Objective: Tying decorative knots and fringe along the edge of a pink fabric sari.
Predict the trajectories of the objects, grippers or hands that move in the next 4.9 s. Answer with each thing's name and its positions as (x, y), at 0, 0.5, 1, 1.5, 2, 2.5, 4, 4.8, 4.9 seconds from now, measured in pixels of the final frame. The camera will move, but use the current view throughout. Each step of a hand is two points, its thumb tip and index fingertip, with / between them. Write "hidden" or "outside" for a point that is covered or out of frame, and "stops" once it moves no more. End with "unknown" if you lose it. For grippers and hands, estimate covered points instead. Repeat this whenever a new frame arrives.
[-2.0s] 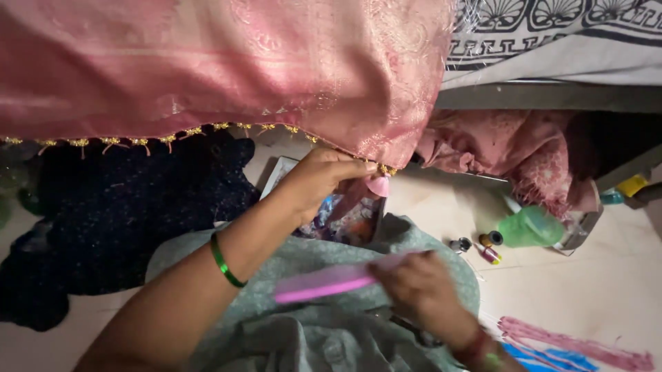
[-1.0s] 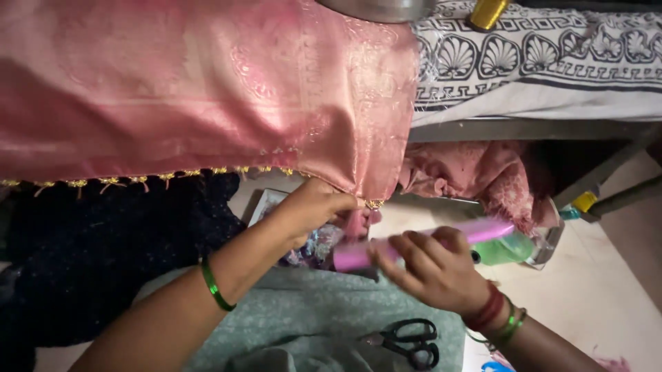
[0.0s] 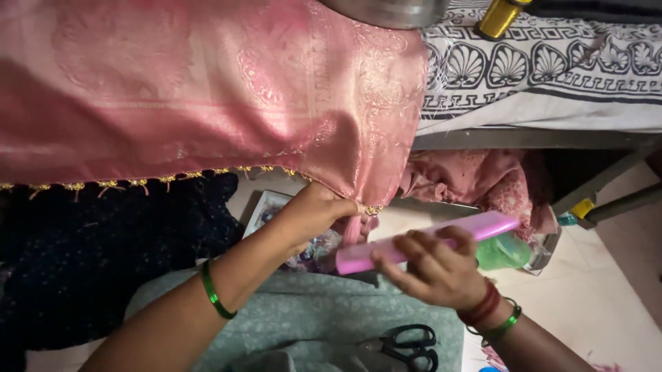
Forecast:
pink plastic comb: (428, 242) (417, 235) (429, 226) (419, 243) (435, 232) (442, 262) (301, 340) stops
bundle of pink thread: (353, 230) (350, 232) (337, 251) (350, 231) (339, 251) (342, 240) (347, 260) (355, 246) (356, 245)
pink sari with gold trim: (228, 88) (229, 91) (226, 92) (216, 89) (219, 91) (226, 87) (218, 96) (206, 96) (202, 96)
left hand: (359, 209)/(369, 209) (362, 210)/(370, 208) (359, 210)/(362, 217) (360, 210)/(365, 211) (358, 210)/(361, 211) (361, 215)/(368, 219) (367, 225)/(366, 229) (360, 220)/(360, 215) (366, 222)/(367, 217)
right hand: (392, 251)/(373, 240) (389, 250)/(367, 236) (391, 245)/(365, 233) (392, 254)/(365, 232) (395, 250)/(368, 232) (440, 269)/(440, 267) (359, 248)/(362, 245) (374, 221)/(360, 225) (372, 224)/(359, 227)

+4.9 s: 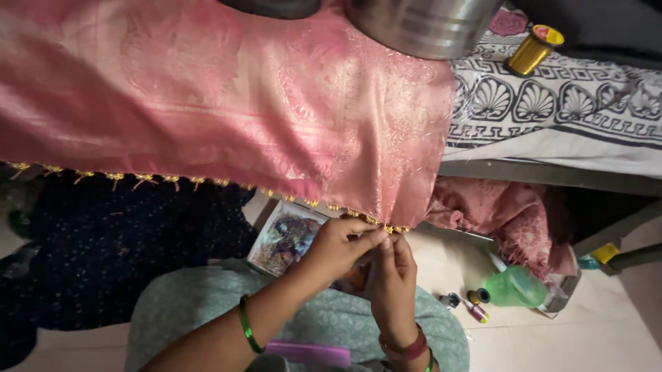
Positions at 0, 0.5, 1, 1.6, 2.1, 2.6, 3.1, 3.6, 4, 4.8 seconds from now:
bundle of pink thread: (368, 258) (371, 262) (356, 265) (357, 260) (353, 269) (349, 267) (336, 271) (327, 272) (337, 256) (342, 260)
pink sari with gold trim: (240, 99) (245, 96) (231, 90) (250, 92) (246, 93) (251, 94) (215, 96) (213, 101) (225, 97) (226, 89)
left hand: (381, 236)/(382, 232) (385, 231)/(390, 235) (383, 228)/(389, 226) (370, 216)/(378, 223) (374, 229)/(378, 232) (379, 224)/(387, 232) (365, 228)/(371, 222) (350, 212)/(347, 208) (359, 214)/(362, 211) (352, 215)/(353, 212)
right hand: (386, 240)/(373, 241) (387, 265)/(385, 265) (445, 166)/(452, 164) (576, 303)/(574, 309) (371, 268)/(360, 229) (385, 269)/(385, 260) (365, 217)/(351, 208) (349, 191)/(336, 183) (361, 216)/(356, 202) (351, 200)/(335, 195)

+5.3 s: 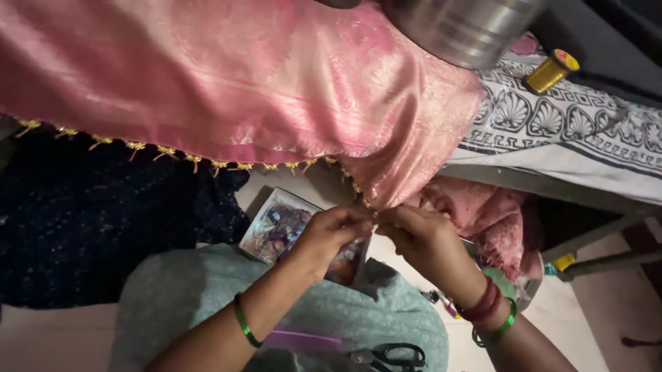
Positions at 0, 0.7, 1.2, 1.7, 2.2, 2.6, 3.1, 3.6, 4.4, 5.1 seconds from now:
bundle of pink thread: (350, 258) (356, 272) (363, 264) (364, 248) (366, 260) (371, 269) (373, 263) (376, 262) (383, 245) (375, 251)
pink sari with gold trim: (261, 83) (256, 77) (269, 90) (271, 91) (271, 89) (282, 94) (283, 90) (287, 87) (297, 93) (289, 88)
left hand: (366, 226)/(369, 224) (363, 227)/(373, 216) (378, 239)/(377, 235) (369, 227)/(362, 227) (376, 236)/(370, 232) (387, 249)/(385, 241) (382, 240)/(380, 236) (386, 246)/(383, 241) (377, 237)/(398, 216) (384, 232)/(379, 228)
right hand: (387, 235)/(382, 223) (380, 205)/(366, 188) (396, 233)/(393, 234) (387, 236)/(383, 238) (385, 236)/(383, 238) (405, 252)/(401, 243) (399, 247)/(396, 228) (401, 245)/(404, 233) (398, 243)/(399, 236) (405, 243)/(404, 235)

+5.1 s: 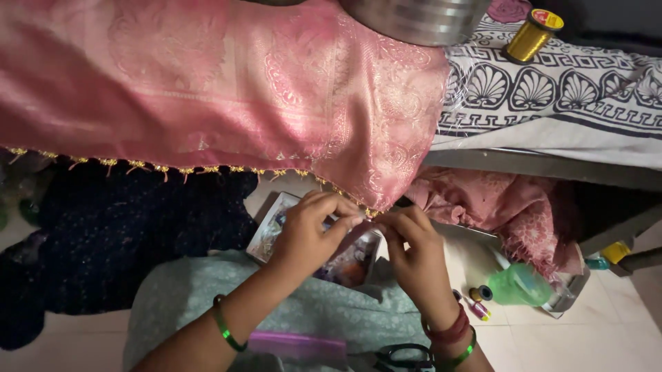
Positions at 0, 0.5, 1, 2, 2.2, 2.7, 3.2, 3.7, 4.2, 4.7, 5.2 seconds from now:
black-handled scissors: (389, 358) (389, 358) (389, 358) (389, 358) (389, 358) (389, 358) (389, 358) (389, 358) (389, 358) (389, 358) outside
bundle of pink thread: (350, 239) (349, 241) (350, 246) (354, 239) (345, 241) (354, 250) (347, 245) (358, 245) (362, 251) (354, 233) (359, 239)
pink sari with gold trim: (238, 85) (221, 77) (216, 80) (224, 77) (232, 73) (229, 79) (237, 78) (236, 83) (241, 83) (251, 96) (292, 107)
left hand: (356, 218)/(351, 215) (355, 217)/(355, 215) (368, 227)/(364, 222) (357, 210)/(352, 209) (356, 208)/(356, 207) (370, 216)/(368, 209) (359, 211)/(356, 209) (375, 227)/(371, 222) (360, 206)/(361, 204) (368, 234)/(366, 233) (368, 216)/(363, 212)
right hand: (382, 228)/(379, 219) (395, 237)/(386, 224) (380, 224)/(380, 215) (394, 222)/(393, 218) (398, 228)/(393, 223) (390, 215)/(384, 208) (375, 219)/(367, 201) (384, 235)/(384, 218) (393, 221)/(396, 221) (376, 275)/(374, 265) outside

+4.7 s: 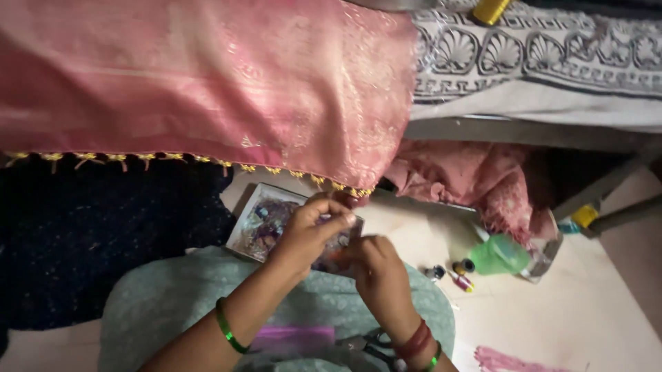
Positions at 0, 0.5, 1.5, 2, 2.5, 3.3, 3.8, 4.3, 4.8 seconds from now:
black-handled scissors: (370, 344) (386, 369) (411, 278) (461, 261) (432, 234) (419, 234) (392, 351) (377, 338) (377, 338)
bundle of pink thread: (336, 219) (342, 225) (329, 250) (342, 202) (329, 234) (320, 250) (276, 309) (264, 322) (356, 241)
pink sari with gold trim: (217, 79) (268, 93) (199, 70) (203, 65) (199, 64) (255, 100) stops
left hand: (351, 219)/(348, 219) (349, 200)/(344, 197) (337, 205)/(335, 208) (358, 180)/(361, 185) (348, 197)/(351, 197) (343, 210)/(344, 212) (265, 348)/(272, 355) (235, 361)/(245, 364) (262, 251)/(259, 237)
right hand: (361, 260)/(359, 251) outside/(402, 371) (415, 325)/(428, 321) (460, 314)/(475, 296) (431, 283)/(446, 252) (416, 284)/(425, 255) (410, 362)/(395, 362) (295, 281)/(290, 273) (406, 234)/(408, 227)

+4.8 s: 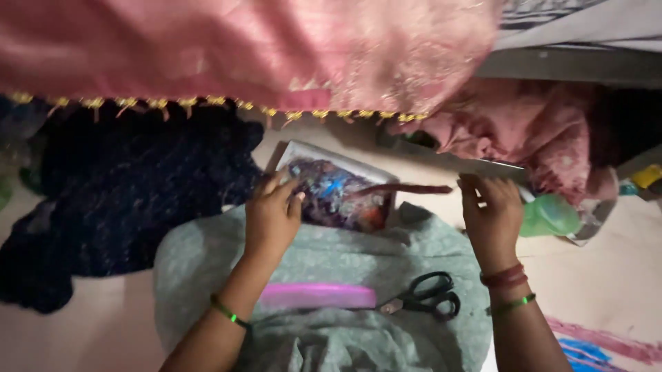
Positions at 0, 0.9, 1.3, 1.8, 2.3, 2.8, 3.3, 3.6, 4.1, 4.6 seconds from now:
pink plastic comb: (314, 297) (324, 298) (418, 287) (442, 331) (579, 289) (572, 271) (454, 263) (472, 260) (549, 279) (468, 284)
bundle of pink thread: (401, 189) (344, 232) (305, 198) (414, 242) (501, 277) (469, 273) (470, 267) (468, 261) (458, 265) (453, 266)
left hand: (302, 199)/(298, 185) (306, 193)/(310, 190) (302, 176)/(304, 168) (544, 218)/(549, 211) (463, 265)/(469, 261) (419, 266)/(419, 273) (415, 259)/(414, 264) (410, 257)/(411, 262) (403, 255)/(405, 260) (397, 257)/(399, 262)
right hand: (459, 181)/(462, 173) (356, 308)/(351, 290) (454, 298)/(450, 288) (482, 358)/(473, 335) (556, 327)/(556, 323) (546, 290)/(541, 295) (498, 303)/(503, 290) (507, 306)/(509, 297) (534, 309)/(531, 308) (505, 326)/(503, 314)

